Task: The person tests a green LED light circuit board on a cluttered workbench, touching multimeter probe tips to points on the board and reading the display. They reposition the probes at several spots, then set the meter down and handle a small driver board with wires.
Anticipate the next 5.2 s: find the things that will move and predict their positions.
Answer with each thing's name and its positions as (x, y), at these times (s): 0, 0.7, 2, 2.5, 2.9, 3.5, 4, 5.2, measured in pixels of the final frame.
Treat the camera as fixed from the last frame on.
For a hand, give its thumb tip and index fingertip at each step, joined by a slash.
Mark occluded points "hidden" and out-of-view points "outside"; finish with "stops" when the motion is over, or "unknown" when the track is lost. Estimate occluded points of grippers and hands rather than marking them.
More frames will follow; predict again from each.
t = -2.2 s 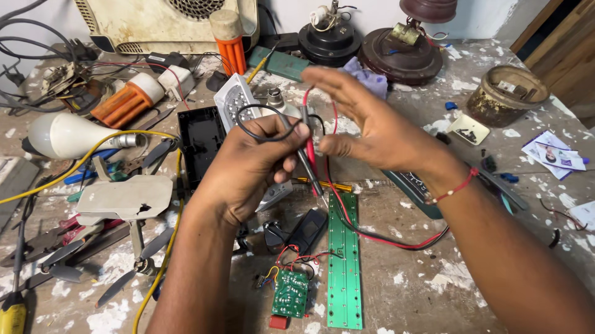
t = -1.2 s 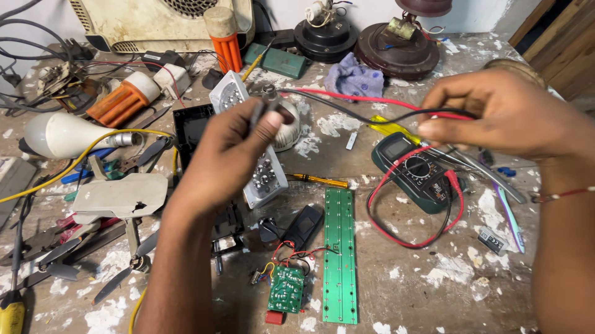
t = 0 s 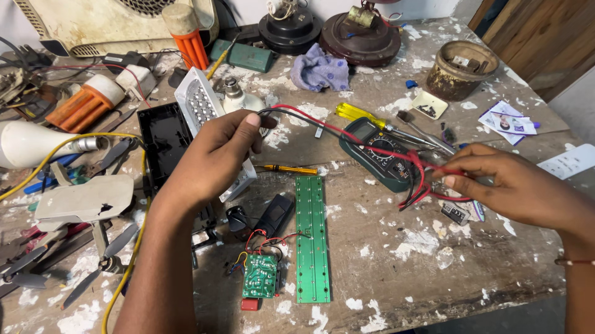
red multimeter probe: hidden hidden (307, 160) (294, 154) (287, 152) (296, 186) (299, 201) (299, 204)
black multimeter probe: (258, 119) (267, 120) (309, 172) (327, 163) (324, 179) (338, 209) (345, 219) (343, 219)
left hand: (257, 119)/(268, 136) (269, 120)/(280, 137) (310, 149)/(322, 143) (297, 147)/(301, 142) (286, 160)/(288, 145) (292, 194)/(293, 178) (295, 206)/(294, 193) (295, 209)/(296, 196)
right hand: (446, 186)/(439, 176) (390, 167)/(409, 142) (310, 170)/(323, 163) (323, 169)/(329, 172) (320, 183)/(319, 172) (334, 216)/(340, 208) (343, 225)/(349, 215) (341, 224)/(347, 213)

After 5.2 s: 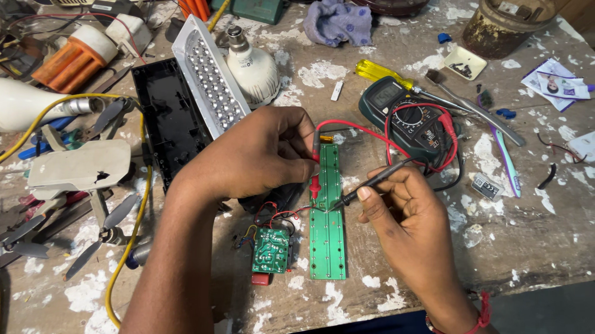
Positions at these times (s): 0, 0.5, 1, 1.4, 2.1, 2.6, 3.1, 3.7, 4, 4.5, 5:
black multimeter probe: (365, 186) (366, 185) (366, 185) (362, 182) (340, 166) (347, 165) (352, 169) (346, 173) stops
right hand: (362, 193)/(369, 180) (363, 194)/(368, 179) (363, 194)/(369, 182) (356, 192)/(366, 187) (336, 185)/(348, 165) (343, 180)/(351, 166) (345, 183)/(350, 166) (342, 187)/(347, 173) stops

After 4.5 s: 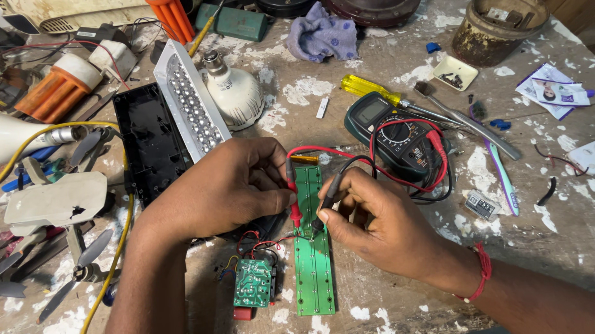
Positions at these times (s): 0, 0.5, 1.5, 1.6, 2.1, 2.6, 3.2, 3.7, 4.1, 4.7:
red multimeter probe: (292, 194) (293, 195) (293, 194) (294, 193) (294, 193) (293, 193) (290, 191) (289, 192) (291, 193) (290, 179)
black multimeter probe: (326, 202) (328, 203) (328, 201) (328, 201) (326, 200) (326, 200) (328, 198) (330, 199) (329, 202) (354, 198)
left hand: (284, 205)/(287, 186) (282, 205)/(288, 184) (285, 204)/(289, 184) (286, 204)/(289, 184) (284, 205)/(290, 183) (283, 204)/(289, 183) (283, 201)/(285, 182) (280, 204)/(282, 183) (282, 202)/(284, 184) (283, 186)/(292, 154)
right hand: (323, 219)/(327, 203) (325, 220)/(326, 200) (323, 217)/(326, 198) (323, 217)/(326, 198) (322, 216)/(326, 198) (323, 216)/(327, 198) (325, 215)/(330, 198) (327, 218)/(333, 199) (325, 218)/(331, 201) (352, 208)/(343, 180)

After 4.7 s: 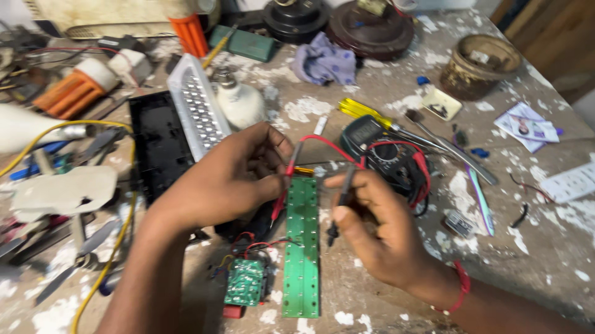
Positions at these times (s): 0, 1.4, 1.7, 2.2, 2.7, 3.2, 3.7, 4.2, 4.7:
red multimeter probe: (285, 183) (273, 165) (280, 151) (316, 170) (331, 147) (394, 99) (362, 114) (374, 98) (355, 126)
black multimeter probe: (341, 204) (300, 161) (286, 152) (307, 166) (302, 165) (274, 128) (274, 101) (259, 101) (255, 113)
left hand: (279, 188)/(289, 160) (284, 183)/(282, 161) (275, 166)/(273, 149) (301, 183)/(294, 169) (298, 176)/(292, 155) (260, 131)/(265, 113) (279, 141)/(271, 119) (248, 129)/(264, 87) (277, 136)/(262, 106)
right hand: (339, 212)/(333, 187) (329, 165)/(305, 171) (412, 123)/(392, 133) (334, 181)/(321, 158) (338, 158)/(330, 141) (392, 110)/(386, 89) (358, 127)/(357, 104) (368, 120)/(369, 86) (353, 136)/(351, 114)

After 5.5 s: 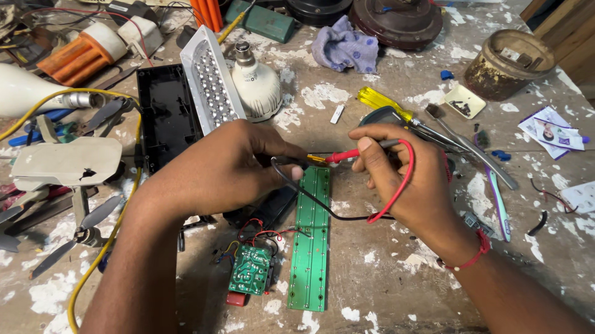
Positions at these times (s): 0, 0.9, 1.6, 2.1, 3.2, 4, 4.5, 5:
red multimeter probe: (358, 151) (354, 162) (350, 166) (347, 178) (352, 180) (354, 183) (355, 182) (367, 175)
left hand: (294, 179)/(306, 159) (282, 175)/(292, 158) (286, 177)/(293, 158) (282, 182)/(290, 166) (284, 182)/(293, 162) (279, 185)/(275, 171) (280, 185)/(279, 173) (288, 178)/(292, 163)
right hand: (362, 145)/(353, 139) (350, 166)/(346, 159) (344, 170)/(340, 162) (337, 186)/(341, 173) (340, 188)/(344, 172) (344, 193)/(351, 179) (344, 193)/(353, 181) (359, 176)/(358, 170)

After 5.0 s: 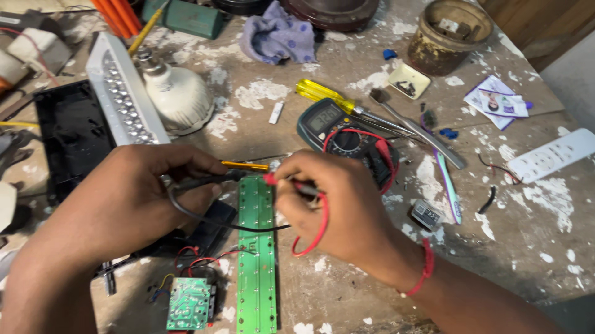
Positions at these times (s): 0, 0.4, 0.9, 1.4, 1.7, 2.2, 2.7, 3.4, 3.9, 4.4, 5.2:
red multimeter probe: (292, 185) (311, 147) (308, 146) (298, 167) (293, 168) (291, 168) stops
black multimeter probe: (208, 181) (205, 164) (195, 174) (197, 193) (204, 189) (206, 184) (209, 184) (211, 183) (209, 188) stops
left hand: (212, 198)/(217, 178) (200, 184)/(216, 155) (208, 183)/(209, 164) (213, 198)/(209, 179) (215, 197)/(212, 178) (213, 195)/(212, 177) (219, 197)/(218, 176) (221, 192)/(220, 175) (220, 199)/(220, 175) (219, 201)/(217, 179) (219, 203)/(220, 179)
right hand: (283, 188)/(282, 180) (297, 153)/(294, 134) (304, 150)/(296, 138) (288, 168)/(286, 159) (281, 173)/(280, 163) (278, 173)/(276, 164) (277, 176)/(276, 166) (278, 175)/(276, 164) (279, 175)/(278, 167) (278, 172)/(278, 162) (275, 174)/(276, 168)

